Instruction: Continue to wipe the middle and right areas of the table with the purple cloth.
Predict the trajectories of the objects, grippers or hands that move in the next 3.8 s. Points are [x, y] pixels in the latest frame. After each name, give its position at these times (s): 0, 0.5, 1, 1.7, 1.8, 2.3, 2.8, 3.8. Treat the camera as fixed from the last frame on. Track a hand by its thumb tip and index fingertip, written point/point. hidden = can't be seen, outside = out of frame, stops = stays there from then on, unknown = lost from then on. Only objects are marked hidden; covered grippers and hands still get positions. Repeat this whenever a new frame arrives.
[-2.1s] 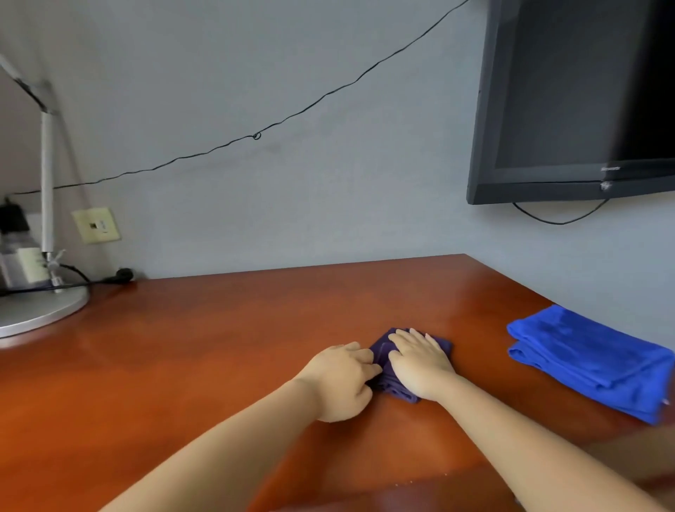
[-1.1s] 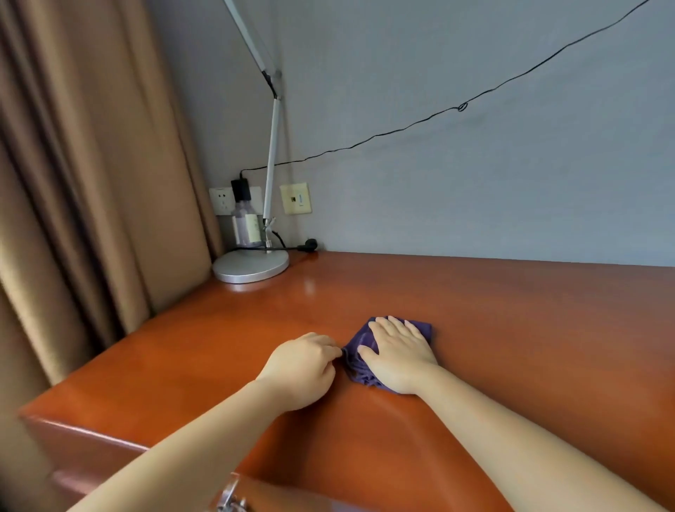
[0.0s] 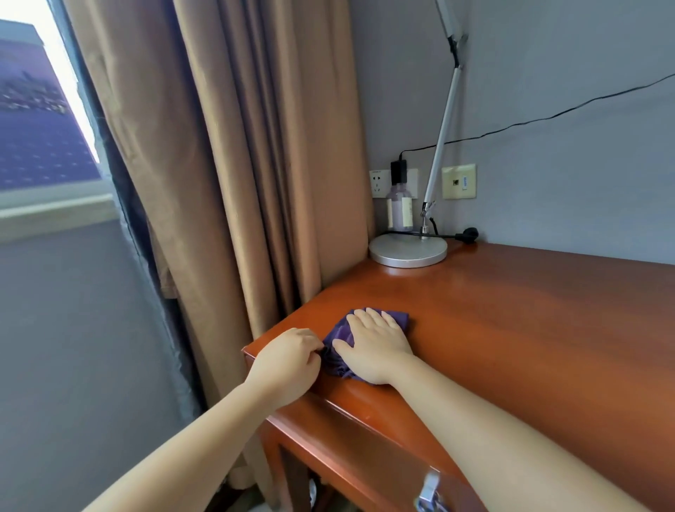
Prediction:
purple cloth: [361, 342] [344, 354] [324, 318] [310, 359] [311, 360] [326, 327] [359, 292] [388, 309]
left hand: [313, 342]/[329, 339] [308, 348]/[313, 350] [292, 312]/[291, 316] [267, 353]/[267, 365] [269, 353]/[269, 361] [292, 319]/[289, 324] [326, 287]/[328, 290] [354, 303]/[353, 304]
right hand: [334, 334]/[346, 308] [313, 346]/[322, 319] [302, 309]/[308, 291] [282, 347]/[295, 318] [280, 348]/[294, 319] [300, 315]/[308, 295] [339, 280]/[343, 269] [364, 295]/[372, 279]

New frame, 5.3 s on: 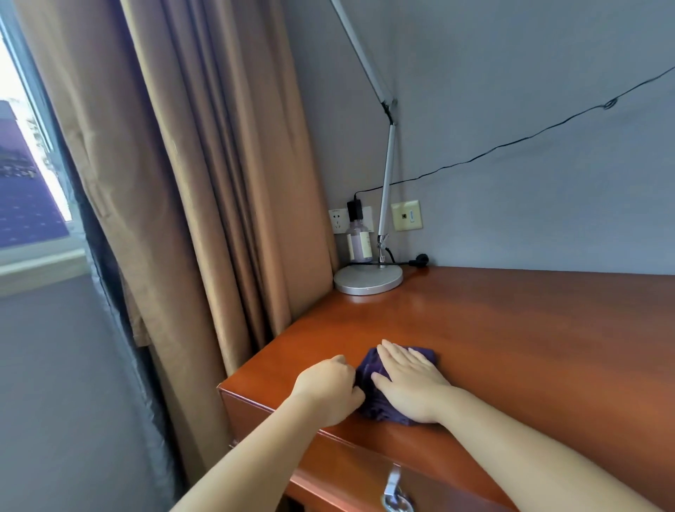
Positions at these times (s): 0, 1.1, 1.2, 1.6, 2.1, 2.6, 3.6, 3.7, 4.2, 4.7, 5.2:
purple cloth: [392, 384] [403, 345] [401, 337] [398, 312] [408, 341] [429, 385] [436, 303] [435, 296] [433, 278] [449, 309] [481, 381]
left hand: [358, 379]/[347, 384] [381, 341]/[383, 315] [383, 331]/[383, 307] [384, 307]/[382, 292] [389, 337]/[389, 316] [411, 370]/[405, 372] [428, 294]/[420, 284] [428, 286]/[418, 277] [427, 271]/[416, 268] [441, 302]/[431, 294] [468, 372]/[450, 346]
right hand: [374, 369]/[377, 339] [401, 330]/[406, 312] [400, 323]/[404, 306] [399, 300]/[402, 287] [408, 327]/[412, 309] [435, 376]/[434, 346] [440, 294]/[439, 281] [439, 286]/[438, 275] [437, 271]/[438, 262] [456, 301]/[458, 288] [489, 372]/[486, 343]

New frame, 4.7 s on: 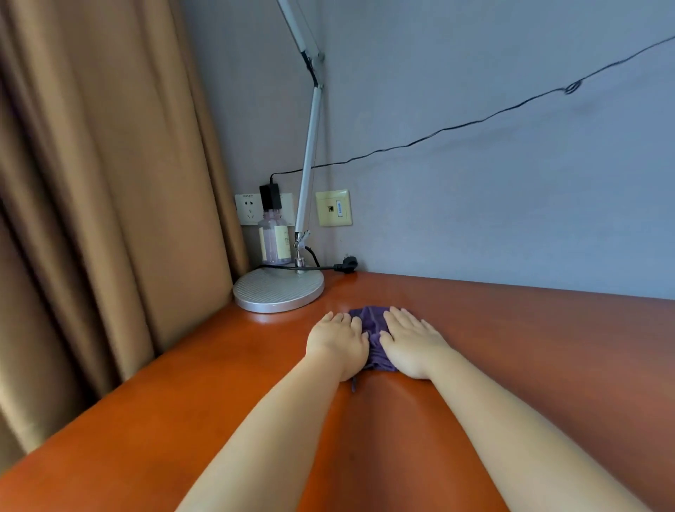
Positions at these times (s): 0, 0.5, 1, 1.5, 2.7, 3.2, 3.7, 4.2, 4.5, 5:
purple cloth: [374, 337] [405, 478] outside outside [432, 329] [420, 292] [422, 290] [446, 317] [454, 306] [466, 298]
left hand: [364, 328]/[353, 315] [386, 472]/[366, 415] outside/[398, 507] outside [426, 323]/[412, 305] [412, 286]/[402, 279] [413, 284]/[402, 277] [436, 310]/[424, 295] [444, 296]/[430, 287] [453, 291]/[438, 285]
right hand: [383, 328]/[386, 307] [418, 472]/[416, 410] outside/[458, 506] outside [440, 321]/[442, 302] [427, 285]/[431, 272] [430, 284]/[433, 272] [455, 309]/[457, 293] [461, 297]/[463, 283] [474, 291]/[477, 278]

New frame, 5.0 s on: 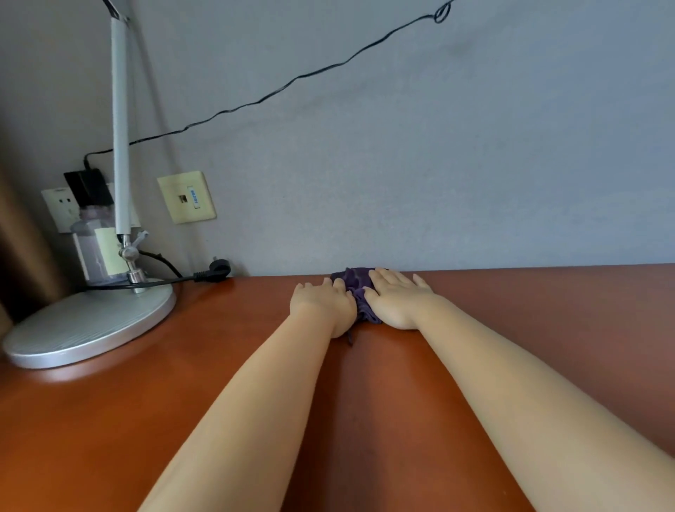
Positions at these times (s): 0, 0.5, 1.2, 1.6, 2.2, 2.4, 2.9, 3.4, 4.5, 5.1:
purple cloth: [360, 295] [393, 401] hidden hidden [517, 449] [487, 371] [458, 291] [487, 312] hidden hidden
left hand: [342, 288]/[329, 283] [373, 397]/[349, 354] unknown
right hand: [366, 286]/[372, 268] [406, 392]/[407, 343] unknown

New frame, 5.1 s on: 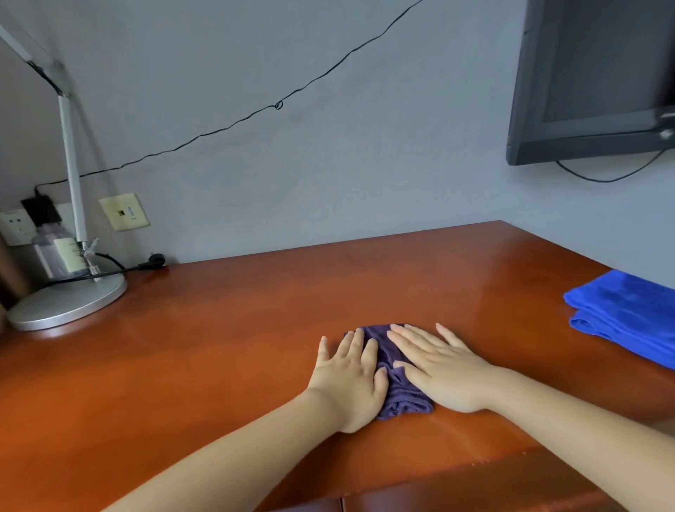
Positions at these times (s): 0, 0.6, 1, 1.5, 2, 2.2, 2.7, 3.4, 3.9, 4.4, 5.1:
purple cloth: [391, 371] [380, 293] [370, 265] [367, 247] [385, 262] [401, 281] [438, 348] [484, 382] [440, 295] [410, 249] [417, 246]
left hand: [382, 364]/[371, 332] [373, 286]/[366, 272] [363, 256]/[360, 247] [361, 241]/[357, 233] [378, 256]/[372, 247] [394, 275]/[386, 261] [431, 342]/[417, 314] [477, 377]/[457, 338] [436, 288]/[424, 272] [406, 244]/[399, 236] [412, 240]/[407, 232]
right hand: [397, 360]/[385, 326] [383, 285]/[378, 269] [373, 257]/[371, 245] [370, 240]/[368, 231] [388, 256]/[385, 244] [403, 274]/[399, 259] [444, 340]/[432, 310] [492, 372]/[471, 335] [445, 285]/[435, 268] [415, 243]/[410, 234] [422, 240]/[419, 230]

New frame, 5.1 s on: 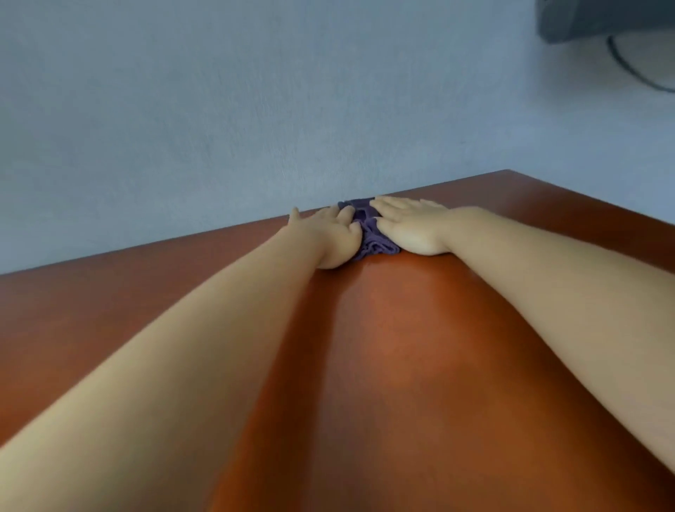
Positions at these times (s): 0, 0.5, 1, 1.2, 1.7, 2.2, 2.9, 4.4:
purple cloth: [367, 228] [493, 369] hidden hidden [618, 473] [473, 261] [444, 206] [593, 244]
left hand: [355, 217]/[349, 202] [484, 364]/[446, 300] unknown
right hand: [374, 216]/[370, 197] [513, 358]/[482, 292] unknown

